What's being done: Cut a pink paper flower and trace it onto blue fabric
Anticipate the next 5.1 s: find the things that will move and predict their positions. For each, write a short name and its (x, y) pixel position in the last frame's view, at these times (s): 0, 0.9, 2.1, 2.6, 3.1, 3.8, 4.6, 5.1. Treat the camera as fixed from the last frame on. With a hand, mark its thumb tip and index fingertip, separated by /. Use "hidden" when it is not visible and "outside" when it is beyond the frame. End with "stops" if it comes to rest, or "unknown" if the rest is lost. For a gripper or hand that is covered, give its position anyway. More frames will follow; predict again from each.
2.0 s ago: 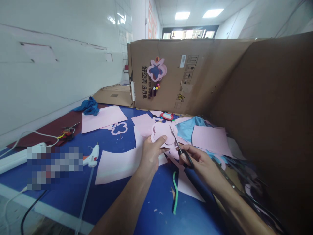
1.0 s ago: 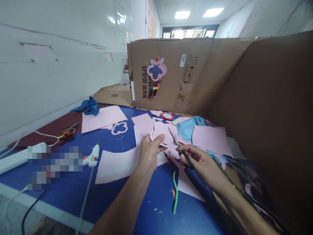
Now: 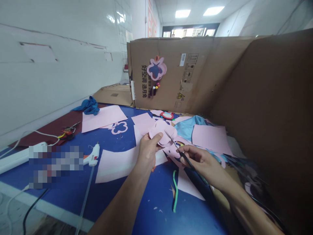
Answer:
black-handled scissors: (184, 155) (185, 156) (189, 155) (190, 158) stops
pink paper flower outline: (162, 133) (163, 133) (166, 137) (167, 140) (167, 140) (171, 140) (174, 141) (174, 141)
left hand: (165, 133)/(161, 129) (164, 134)/(161, 130) (167, 134)/(166, 133) (170, 138)/(168, 133) (170, 138)/(168, 133) (171, 139)/(169, 136) (176, 142)/(174, 140) (177, 143)/(175, 142)
right hand: (179, 155)/(177, 154) (181, 155)/(178, 154) (186, 154)/(183, 154) (187, 159)/(184, 157) (186, 157)/(184, 156) (188, 153)/(184, 154) stops

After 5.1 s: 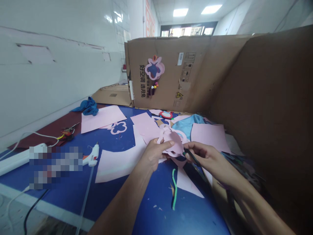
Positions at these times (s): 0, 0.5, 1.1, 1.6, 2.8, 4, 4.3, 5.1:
black-handled scissors: (190, 155) (190, 155) (189, 156) (190, 156) (188, 157) (189, 159) (190, 160) (191, 161)
solid pink paper flower cutout: (174, 144) (175, 144) (172, 144) (174, 145) (171, 146) (170, 151) (170, 151) (169, 154)
left hand: (176, 142)/(173, 141) (177, 143)/(174, 142) (173, 138)/(172, 138) (174, 138)/(172, 139) (171, 135)/(170, 135) (173, 140)/(170, 142) (172, 141)/(169, 142) (174, 143)/(169, 144)
right hand: (185, 150)/(182, 151) (184, 151)/(182, 151) (184, 152)/(182, 154) (185, 153)/(182, 155) (183, 157)/(181, 156) (185, 161)/(182, 160) (186, 162)/(182, 160) (188, 162)/(184, 159)

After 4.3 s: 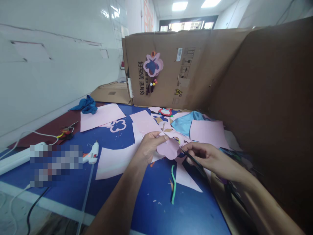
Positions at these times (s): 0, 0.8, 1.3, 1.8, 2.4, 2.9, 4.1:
black-handled scissors: (188, 155) (189, 157) (193, 157) (189, 154) (196, 167) stops
pink paper flower outline: (171, 142) (171, 143) (165, 139) (165, 138) (174, 141) (177, 144) (179, 149)
solid pink paper flower cutout: (169, 148) (168, 150) (163, 144) (165, 143) (173, 148) (177, 150) (180, 155)
left hand: (171, 137)/(168, 139) (173, 140)/(168, 141) (165, 135)/(160, 135) (166, 134)/(160, 133) (175, 139)/(171, 136) (179, 140)/(175, 136) (183, 148)/(180, 147)
right hand: (184, 157)/(181, 156) (187, 158)/(182, 156) (193, 162)/(189, 161) (192, 159)/(186, 156) (183, 143)/(181, 135) (186, 142)/(186, 143) (182, 144)/(181, 146)

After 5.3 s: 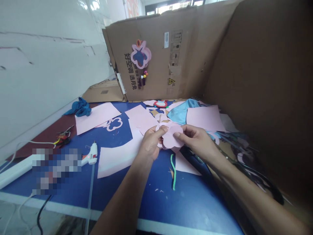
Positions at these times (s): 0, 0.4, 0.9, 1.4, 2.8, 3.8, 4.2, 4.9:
solid pink paper flower cutout: (173, 136) (174, 140) (175, 140) (176, 138) (173, 155) stops
left hand: (171, 128)/(166, 130) (169, 128)/(167, 131) (172, 130)/(169, 133) (175, 131)/(171, 135) (163, 121)/(165, 129) (162, 121)/(163, 127) stops
right hand: (174, 133)/(176, 136) (174, 135)/(179, 138) (176, 135)/(178, 139) (178, 131)/(180, 136) (174, 134)/(172, 130) (177, 130)/(181, 133) (177, 130)/(180, 133) (181, 128)/(185, 131)

